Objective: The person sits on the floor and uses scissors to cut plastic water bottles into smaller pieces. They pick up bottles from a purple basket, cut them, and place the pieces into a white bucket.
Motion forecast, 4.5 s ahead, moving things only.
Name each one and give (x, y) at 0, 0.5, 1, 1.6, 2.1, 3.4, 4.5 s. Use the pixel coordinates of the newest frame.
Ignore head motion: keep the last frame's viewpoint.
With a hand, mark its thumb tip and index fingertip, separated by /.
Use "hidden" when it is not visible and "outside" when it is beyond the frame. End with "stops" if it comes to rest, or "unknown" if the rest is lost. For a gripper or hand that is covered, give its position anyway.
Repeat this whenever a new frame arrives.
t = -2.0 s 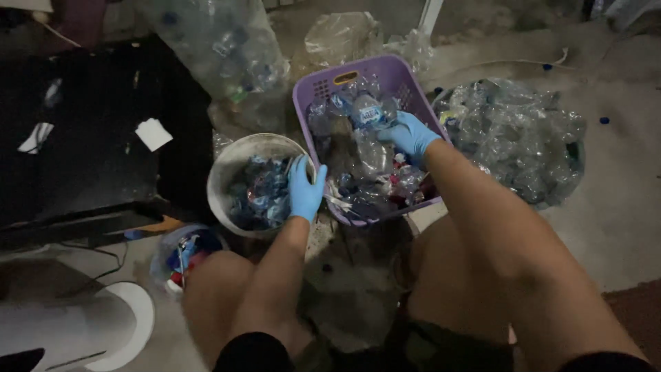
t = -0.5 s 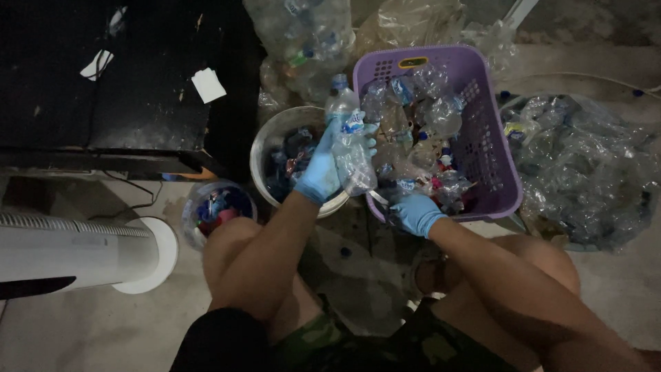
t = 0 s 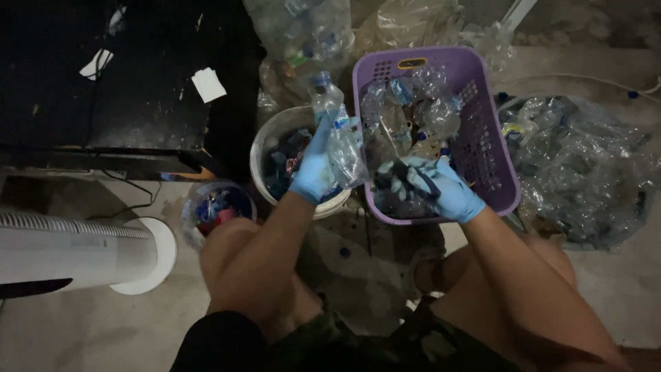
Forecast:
clear Aqua water bottle: (339, 132) (350, 135) (352, 136) (325, 132) (330, 132) (391, 154) (392, 154)
dark-handled scissors: (406, 176) (394, 173) (397, 174) (389, 199) (387, 206) stops
blue Aqua bottle label: (339, 120) (349, 125) (351, 124) (320, 123) (326, 122) (393, 144) (397, 145)
left hand: (332, 111)/(359, 116) (348, 131)/(351, 126) (346, 128)/(352, 122) (327, 115)/(328, 117) (333, 117)/(338, 117) (380, 151)/(377, 148) (368, 147)/(366, 148)
right hand: (403, 187)/(396, 186) (400, 176)/(391, 172) (392, 177)/(390, 170) (399, 210)/(402, 206) (401, 206)/(408, 210) (385, 161)/(396, 140) (396, 161)/(408, 138)

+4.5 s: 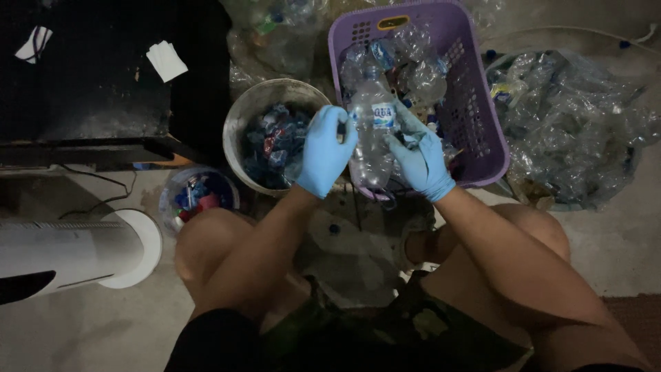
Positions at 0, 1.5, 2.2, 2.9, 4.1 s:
clear Aqua water bottle: (374, 126) (372, 115) (383, 128) (376, 134) (360, 124)
blue Aqua bottle label: (379, 116) (357, 123) (287, 119) hidden hidden
left hand: (348, 120)/(346, 121) (363, 122)/(357, 119) (294, 117)/(292, 119) (305, 93)/(297, 78) (372, 97)/(364, 93)
right hand: (378, 133)/(391, 107) (361, 161)/(387, 102) (374, 157)/(381, 117) (379, 147)/(381, 142) (355, 159)/(364, 140)

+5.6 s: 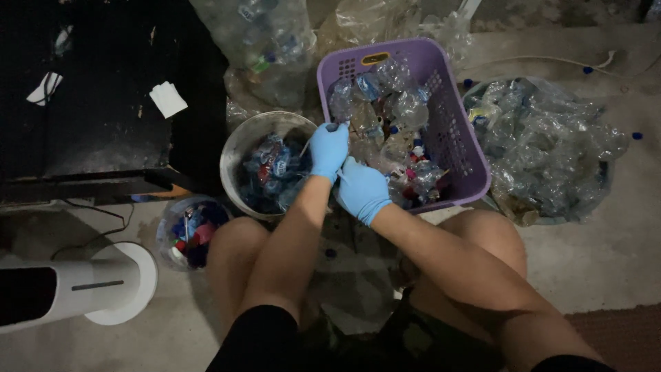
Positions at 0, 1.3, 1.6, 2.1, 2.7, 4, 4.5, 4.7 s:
clear Aqua water bottle: (341, 157) (595, 96) outside (616, 186) (593, 182) hidden hidden hidden
crumpled clear bottle with pale cap: hidden hidden hidden hidden hidden (386, 203) (383, 165) (396, 155)
left hand: (347, 124)/(345, 134) (332, 153)/(323, 155) (331, 151)/(324, 152) (334, 153)/(325, 146) (327, 157)/(320, 155) (349, 143)/(326, 148) (350, 145)/(327, 151) (351, 146)/(323, 141)
right hand: (343, 181)/(347, 171) (581, 114)/(586, 119) outside/(660, 173) (614, 191)/(613, 205) (618, 199)/(630, 205) (393, 215)/(397, 209) (402, 160)/(402, 151) (419, 144)/(424, 139)

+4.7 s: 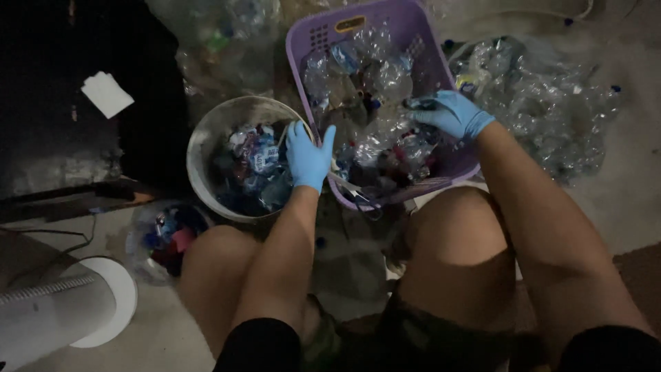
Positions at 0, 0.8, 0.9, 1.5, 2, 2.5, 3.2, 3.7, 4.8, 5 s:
crumpled clear bottle with pale cap: (384, 130) (302, 132) (304, 127) (314, 148) (293, 143) (305, 141) (318, 159) (314, 140) (313, 163) (310, 151)
left hand: (334, 126)/(302, 122) (333, 159)/(307, 132) (334, 155)/(309, 128) (285, 112)/(306, 79) (287, 100)/(281, 82) (311, 105)/(281, 99) (318, 117)/(329, 95) (312, 101)/(305, 101) (296, 95)/(314, 72) (306, 95)/(306, 82)
right hand: (409, 117)/(412, 110) (314, 176)/(311, 131) (310, 183)/(306, 132) (337, 183)/(303, 171) (304, 191)/(302, 177) (313, 171)/(319, 146) (323, 202)/(312, 198) (310, 168)/(309, 149) (310, 197)/(315, 195) (303, 183)/(303, 174)

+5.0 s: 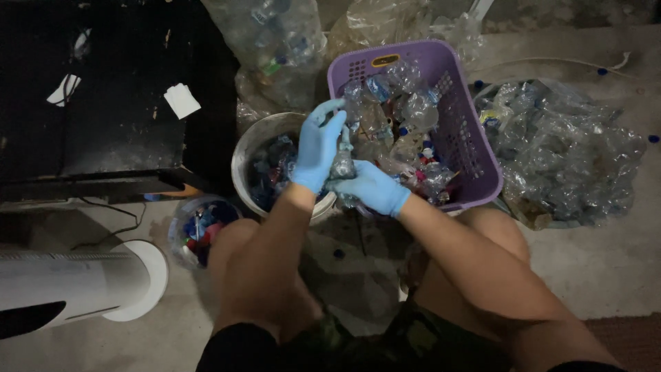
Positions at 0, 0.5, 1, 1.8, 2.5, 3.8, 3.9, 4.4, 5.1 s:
crumpled clear bottle with pale cap: (342, 160) (352, 158) (451, 106) (572, 103) (555, 103) hidden hidden hidden hidden
crumpled clear bottle with blue neck: hidden hidden hidden (349, 104) (349, 104) (349, 104) (349, 104) (352, 104) (366, 128)
left hand: (344, 113)/(345, 103) (351, 120)/(350, 123) (334, 136)/(322, 130) (344, 157)/(338, 165) (355, 155)/(344, 160) (363, 152)/(337, 156) (363, 152)/(336, 155) (361, 150)/(337, 156) (327, 134)/(348, 130)
right hand: (333, 186)/(334, 179) (350, 180)/(354, 174) (433, 116)/(438, 111) (558, 115)/(555, 109) (526, 113)/(546, 108) (342, 123)/(354, 123) (342, 125)/(352, 123) (352, 113)/(359, 106) (382, 144)/(384, 125)

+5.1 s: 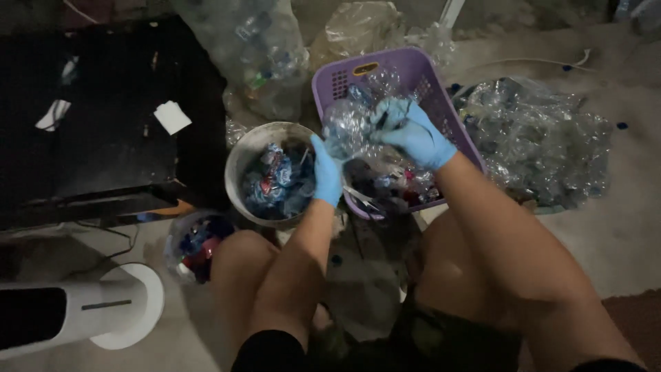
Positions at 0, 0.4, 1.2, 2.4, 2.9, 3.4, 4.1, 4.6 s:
crumpled clear bottle with blue neck: (353, 126) (347, 163) (347, 178) (354, 146) (361, 146) (369, 149) (368, 157) (374, 161)
left hand: (318, 135)/(337, 131) (331, 141)/(341, 129) (337, 135)/(338, 125) (361, 144)/(338, 123) (361, 152)/(345, 136) (359, 151)/(346, 135) (354, 149)/(350, 144) (359, 156)/(351, 150)
right hand: (369, 138)/(369, 120) (368, 188)/(367, 168) (339, 213)/(337, 199) (358, 165)/(373, 121) (352, 168)/(376, 116) (367, 152)/(371, 127) (360, 154)/(362, 133) (375, 154)/(375, 142)

